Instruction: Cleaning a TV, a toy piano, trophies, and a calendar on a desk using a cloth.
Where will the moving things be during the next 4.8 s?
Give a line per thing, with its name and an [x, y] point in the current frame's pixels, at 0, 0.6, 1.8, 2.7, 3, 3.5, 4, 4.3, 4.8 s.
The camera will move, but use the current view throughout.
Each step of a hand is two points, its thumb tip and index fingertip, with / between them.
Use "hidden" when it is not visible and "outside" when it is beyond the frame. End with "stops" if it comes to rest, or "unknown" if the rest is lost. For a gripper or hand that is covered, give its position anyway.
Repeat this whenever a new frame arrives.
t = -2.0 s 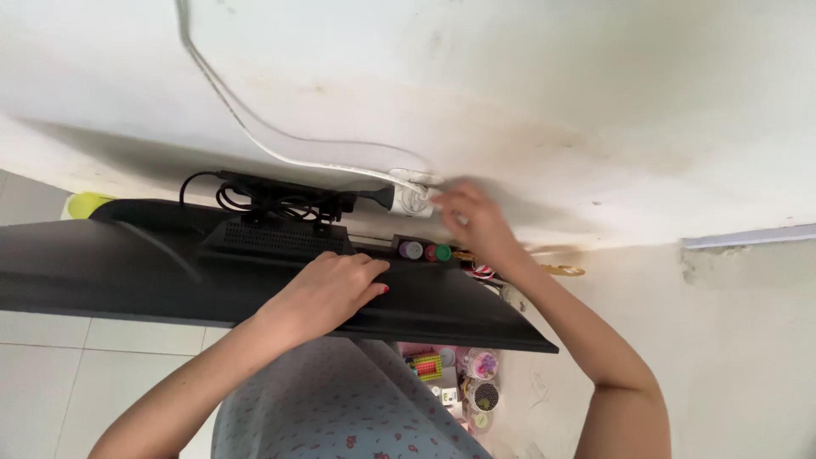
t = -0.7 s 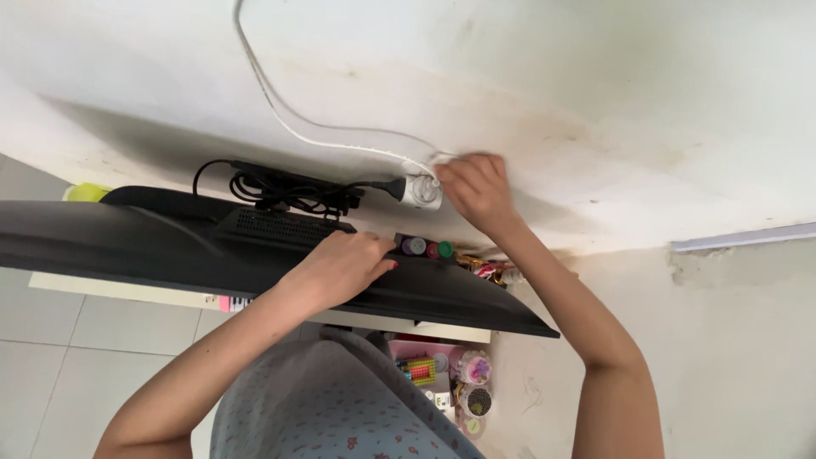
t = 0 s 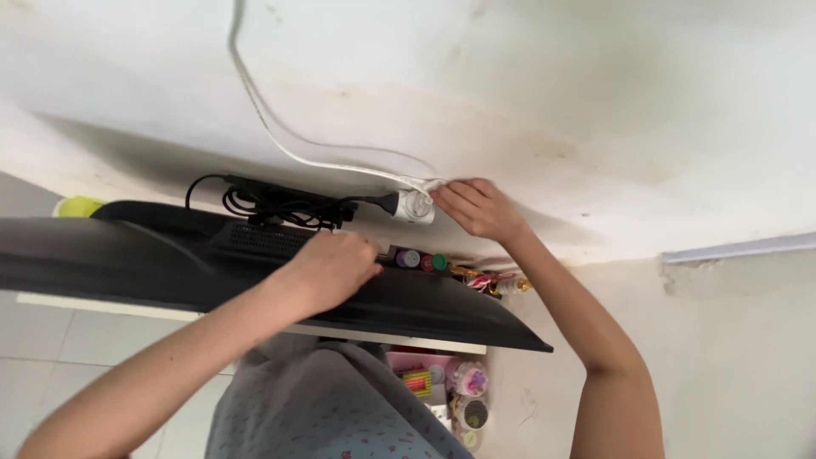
white cleaning cloth: [437, 185] hidden hidden hidden [438, 246] [442, 219] [451, 220] [444, 218] [443, 215]
left hand: [376, 272]/[365, 263] [412, 216]/[440, 207] [384, 202]/[397, 193] [387, 251]/[394, 241] [426, 252]/[430, 248] [407, 262]/[388, 260] [429, 215]/[437, 208] stops
right hand: [448, 197]/[434, 189] [452, 222]/[446, 212] [492, 233]/[480, 226] [471, 252]/[456, 243] [444, 261]/[437, 258] [446, 248]/[443, 234] [457, 237]/[456, 222] [449, 237]/[446, 220] [444, 239]/[438, 229]

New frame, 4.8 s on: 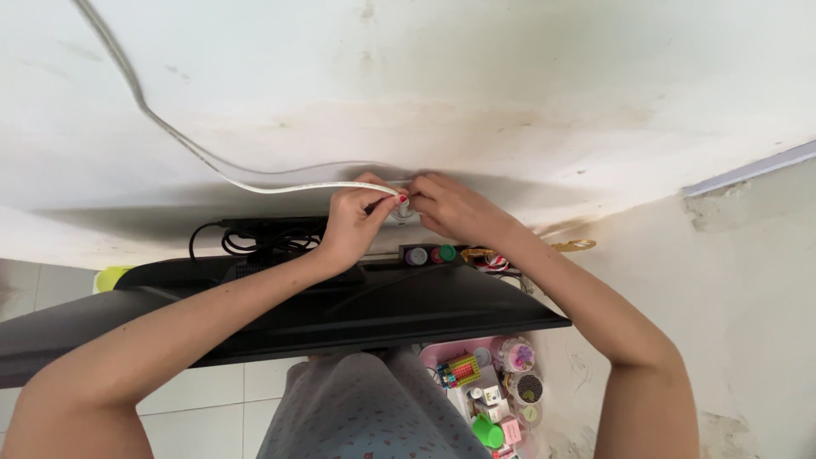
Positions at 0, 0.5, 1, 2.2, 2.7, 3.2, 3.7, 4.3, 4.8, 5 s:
white cleaning cloth: [416, 192] [413, 189] [411, 186] [403, 269] [380, 239] [435, 193] [441, 199] [428, 208] [416, 236] [421, 238]
left hand: [398, 199]/[404, 192] [393, 197]/[399, 190] [390, 204]/[404, 170] [399, 262]/[396, 258] [374, 252]/[376, 247] [401, 224]/[403, 199] [411, 198]/[407, 194] [386, 234]/[383, 202] [361, 279]/[363, 263] [377, 287]/[379, 272]
right hand: [424, 216]/[414, 207] [422, 208]/[409, 196] [417, 188]/[410, 173] [422, 210]/[431, 190] [405, 247]/[387, 237] [447, 209]/[439, 196] [452, 208]/[446, 198] [435, 226]/[435, 221] [420, 241]/[422, 238] [433, 248]/[432, 241]

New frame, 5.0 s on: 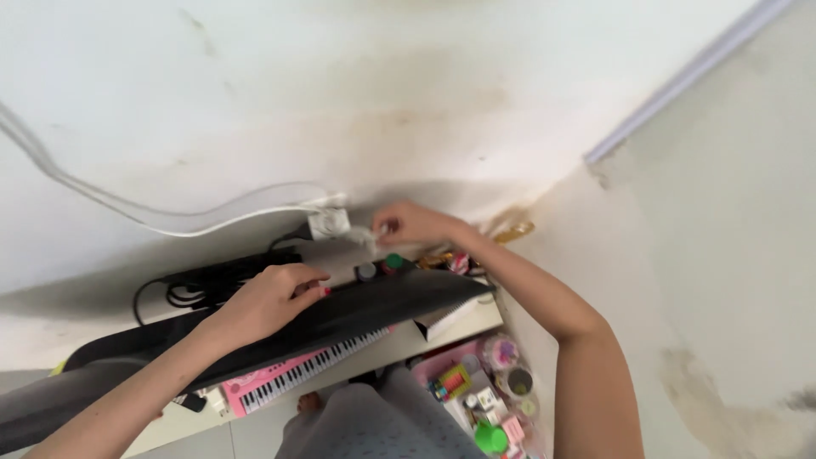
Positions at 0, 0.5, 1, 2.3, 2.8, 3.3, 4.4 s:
white cleaning cloth: [365, 237] [451, 181] [454, 192] [577, 140] [535, 148] [528, 166] [493, 193]
left hand: [320, 294]/[323, 280] [381, 291]/[382, 277] [377, 291]/[379, 277] [467, 204]/[472, 190] [470, 209]/[476, 196] [479, 208]/[481, 198] [458, 224]/[458, 218]
right hand: [379, 244]/[377, 237] [457, 194]/[453, 190] [465, 198]/[459, 200] [574, 160]/[588, 139] [522, 166]/[530, 141] [526, 179]/[536, 160] [481, 197]/[487, 191]

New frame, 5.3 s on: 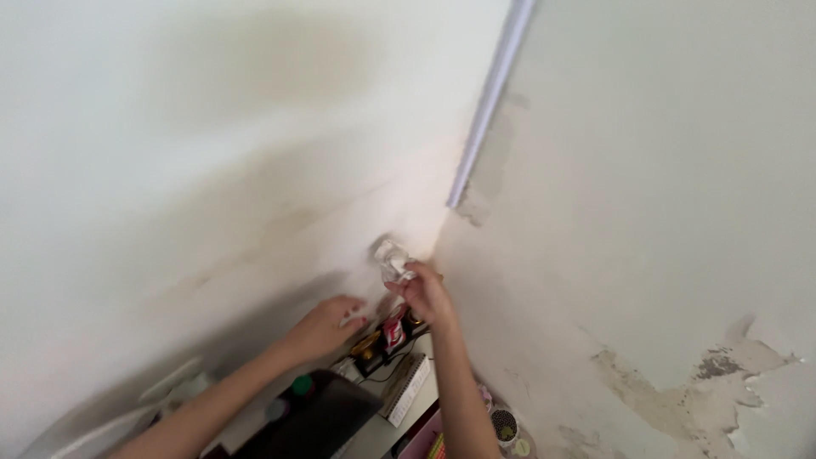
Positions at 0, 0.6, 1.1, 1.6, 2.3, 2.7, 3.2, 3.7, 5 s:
white cleaning cloth: [393, 259] [283, 356] outside outside outside outside outside hidden outside
left hand: [360, 324]/[366, 312] [276, 372]/[277, 350] outside outside outside outside outside outside outside
right hand: [407, 263]/[401, 262] [289, 367]/[306, 337] outside outside outside outside outside [283, 454]/[275, 449] outside

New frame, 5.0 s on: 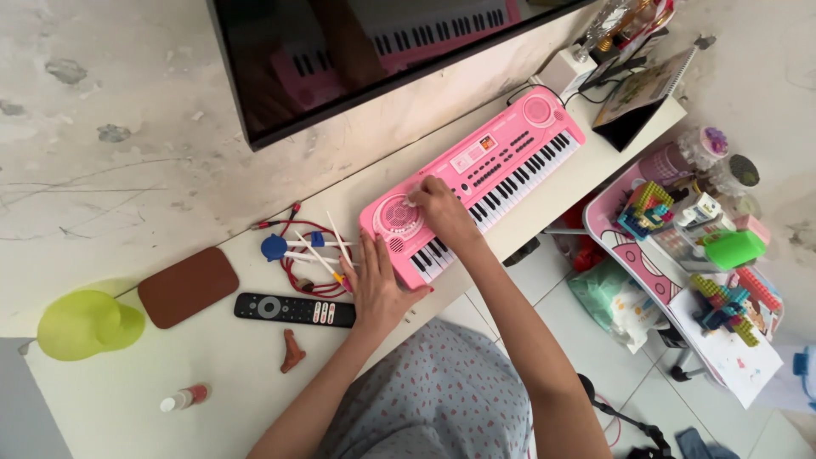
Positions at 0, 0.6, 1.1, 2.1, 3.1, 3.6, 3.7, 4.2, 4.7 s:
white cleaning cloth: [411, 201] [397, 250] hidden hidden [426, 198] [503, 154] [518, 141] [452, 143] [553, 133]
left hand: [431, 291]/[375, 235] [417, 283]/[374, 236] [422, 285]/[358, 234] [410, 241]/[376, 201] [395, 238]/[373, 200] [394, 239]/[372, 200] [393, 242]/[372, 202] [386, 247]/[365, 208] [386, 246]/[366, 206]
right hand: [419, 207]/[409, 199] [409, 275]/[400, 257] [366, 225]/[355, 207] [459, 155]/[456, 147] [429, 229]/[417, 205] [512, 177]/[500, 156] [532, 169]/[518, 141] [472, 178]/[449, 154] [546, 173]/[546, 141]

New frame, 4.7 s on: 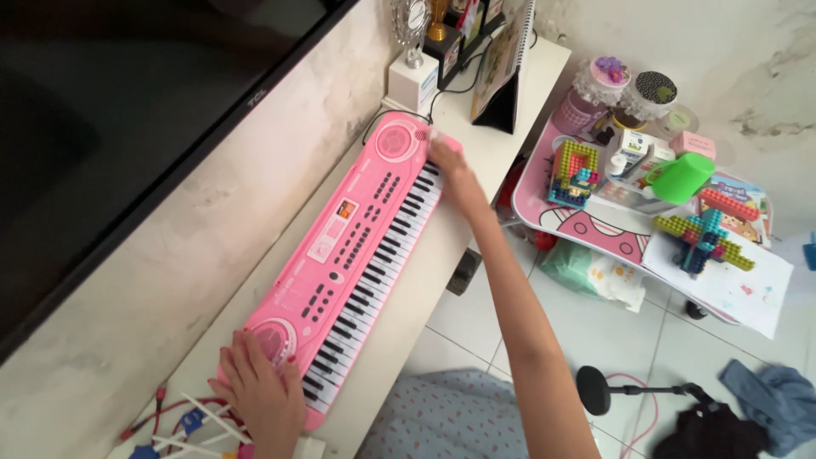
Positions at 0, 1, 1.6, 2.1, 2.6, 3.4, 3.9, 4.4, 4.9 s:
white cleaning cloth: [433, 135] [422, 280] hidden hidden hidden hidden hidden hidden hidden
pink toy piano: [344, 265] [333, 268] [323, 262] [332, 264] [319, 270] [317, 270] [319, 262] [341, 235] [309, 255]
left hand: [292, 362]/[247, 333] [341, 217]/[337, 206] [359, 154]/[346, 167] [362, 150]/[345, 178] [364, 143]/[345, 168] [361, 146]/[342, 171] [392, 177]/[349, 146] [403, 143]/[386, 121] [472, 140]/[463, 109]
right hand: [447, 178]/[430, 146] [426, 235]/[424, 223] [438, 150]/[453, 141] [407, 124]/[409, 125] [410, 141]/[408, 143] [416, 147]/[414, 151] [413, 149]/[413, 153] [452, 159]/[460, 163] [485, 142]/[499, 123]

